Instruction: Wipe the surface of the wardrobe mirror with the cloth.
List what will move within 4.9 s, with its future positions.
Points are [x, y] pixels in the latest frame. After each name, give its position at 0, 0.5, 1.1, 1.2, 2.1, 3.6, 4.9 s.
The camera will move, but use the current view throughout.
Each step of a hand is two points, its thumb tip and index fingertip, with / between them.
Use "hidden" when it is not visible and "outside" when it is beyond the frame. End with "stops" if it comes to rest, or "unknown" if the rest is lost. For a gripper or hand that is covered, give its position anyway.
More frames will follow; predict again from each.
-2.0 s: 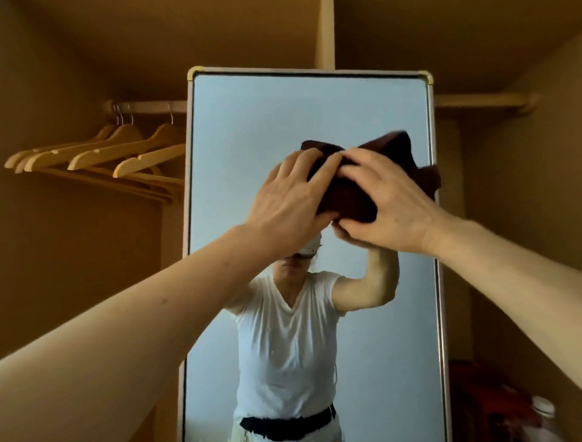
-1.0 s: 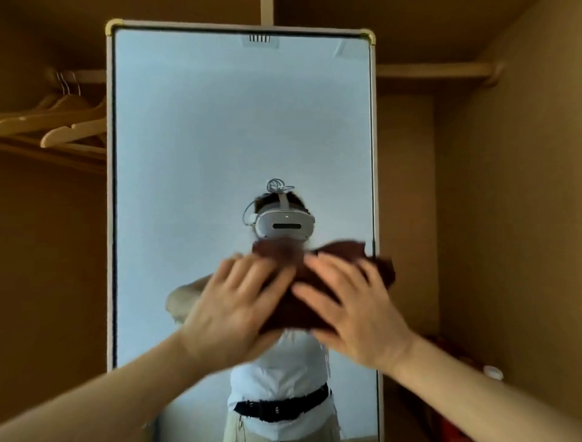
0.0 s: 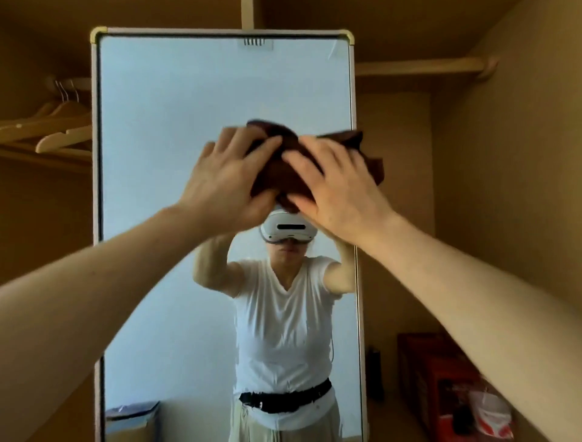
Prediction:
dark brown cloth: [305, 164] [301, 312] [291, 298] [286, 333] [272, 221] [313, 160] [284, 218]
left hand: [274, 193]/[274, 141] [271, 339]/[275, 291] [267, 326]/[271, 271] [263, 358]/[269, 311] [244, 249]/[241, 196] [278, 181]/[275, 131] [107, 188]/[100, 179]
right hand: [295, 193]/[293, 154] [291, 352]/[280, 308] [285, 340]/[276, 289] [285, 384]/[270, 332] [269, 253]/[261, 207] [300, 186]/[297, 143] [257, 252]/[264, 199]

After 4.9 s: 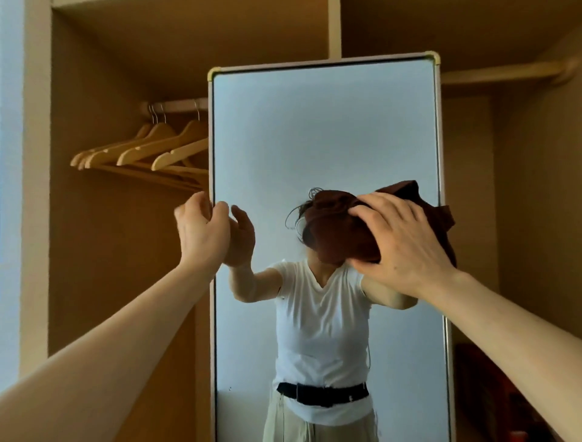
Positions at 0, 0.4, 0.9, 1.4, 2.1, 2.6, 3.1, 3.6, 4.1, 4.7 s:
dark brown cloth: [375, 228] [317, 234] [305, 153] [274, 274] [274, 268] [270, 269] [287, 178] [308, 163] [306, 284] [319, 187]
left hand: [220, 201]/[209, 193] [212, 210]/[221, 231] [214, 216]/[220, 231] [211, 218]/[227, 226] [208, 218]/[234, 232] [196, 216]/[229, 232] [205, 220]/[234, 233] [217, 215]/[215, 239] [216, 214]/[214, 237] [215, 214]/[222, 236]
right hand: [349, 259]/[354, 211] [279, 267]/[292, 215] [272, 174]/[282, 143] [258, 308]/[234, 278] [238, 313]/[222, 276] [228, 308]/[218, 268] [239, 195]/[241, 151] [266, 187]/[261, 143] [281, 339]/[259, 303] [274, 207]/[271, 164]

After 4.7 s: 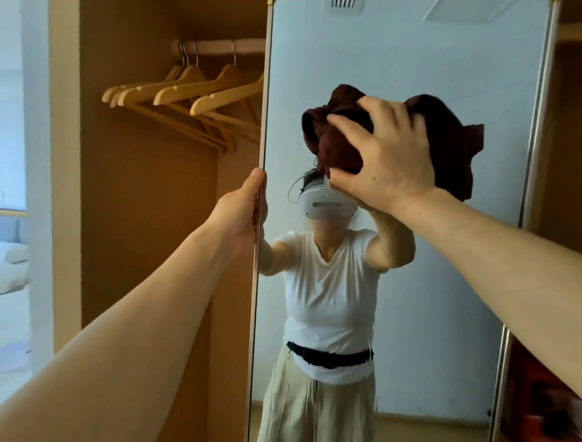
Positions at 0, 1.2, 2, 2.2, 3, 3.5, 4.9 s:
dark brown cloth: [391, 144] [320, 324] [322, 365] [332, 243] [343, 235] [324, 347] [441, 222]
left hand: [265, 168]/[270, 193] [245, 226]/[276, 245] [243, 231]/[273, 246] [241, 231]/[270, 244] [252, 234]/[269, 245] [261, 239]/[273, 254] [418, 260]/[410, 178]
right hand: [334, 164]/[337, 113] [275, 360]/[264, 309] [286, 415]/[260, 369] [285, 259]/[272, 211] [298, 261]/[290, 211] [287, 398]/[264, 353] [387, 240]/[405, 188]

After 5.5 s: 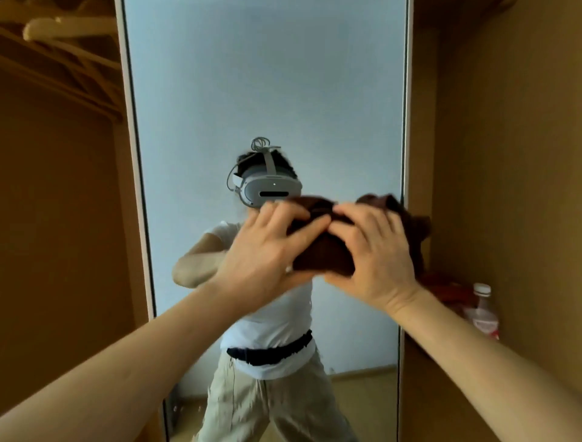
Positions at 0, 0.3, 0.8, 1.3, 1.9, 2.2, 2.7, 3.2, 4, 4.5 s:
dark brown cloth: [350, 235] [354, 263] [356, 270] [364, 183] [395, 190] [400, 235] [405, 206] [394, 220] [336, 201] [322, 330]
left hand: [325, 263]/[323, 214] [333, 283]/[324, 241] [333, 297]/[328, 246] [339, 201]/[329, 156] [364, 207]/[363, 164] [373, 253]/[371, 209] [387, 219]/[377, 182] [374, 244]/[360, 209] [307, 226]/[289, 191] [290, 344]/[284, 327]
right hand: [320, 263]/[332, 220] [328, 291]/[333, 249] [333, 299]/[341, 254] [337, 207]/[351, 166] [368, 214]/[385, 174] [370, 259]/[388, 219] [384, 227]/[397, 193] [377, 249]/[383, 204] [318, 229]/[312, 180] [314, 362]/[303, 317]

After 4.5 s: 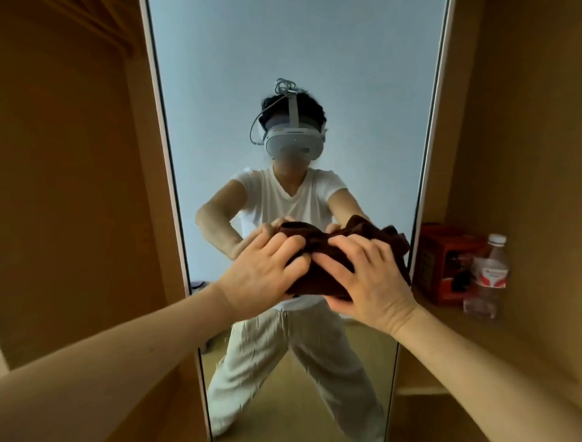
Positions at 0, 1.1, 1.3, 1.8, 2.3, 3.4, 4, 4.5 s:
dark brown cloth: [335, 258] [329, 139] [318, 239] [350, 186] [365, 324] [392, 190] [369, 273] [317, 257]
left hand: [304, 268]/[299, 254] [292, 168]/[279, 129] [283, 254]/[283, 230] [315, 209]/[303, 185] [333, 331]/[339, 327] [353, 204]/[350, 182] [347, 278]/[347, 272] [277, 277]/[280, 261]
right hand: [325, 287]/[317, 246] [313, 167]/[310, 119] [311, 265]/[302, 224] [344, 216]/[333, 166] [363, 360]/[356, 316] [383, 218]/[388, 173] [367, 309]/[371, 268] [317, 292]/[305, 248]

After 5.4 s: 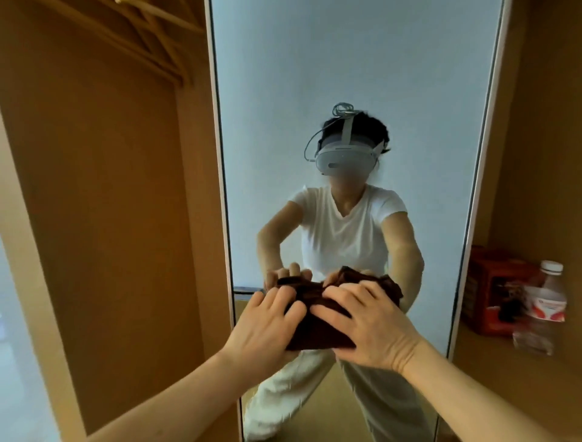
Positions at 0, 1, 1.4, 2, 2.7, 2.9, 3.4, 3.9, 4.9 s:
dark brown cloth: [332, 310] [318, 274] [356, 243] [365, 209] [375, 226] [367, 320] [365, 323] [366, 328] [360, 341]
left hand: [305, 351]/[301, 315] [297, 309]/[285, 254] [325, 270]/[320, 237] [327, 226]/[322, 208] [340, 241]/[332, 228] [341, 335]/[344, 328] [339, 339]/[344, 332] [344, 352]/[335, 333] [331, 346]/[333, 324]
right hand: [329, 340]/[313, 304] [318, 306]/[295, 274] [346, 275]/[338, 233] [357, 234]/[350, 193] [365, 254]/[359, 213] [364, 353]/[354, 312] [364, 359]/[356, 318] [368, 356]/[354, 317] [350, 345]/[341, 316]

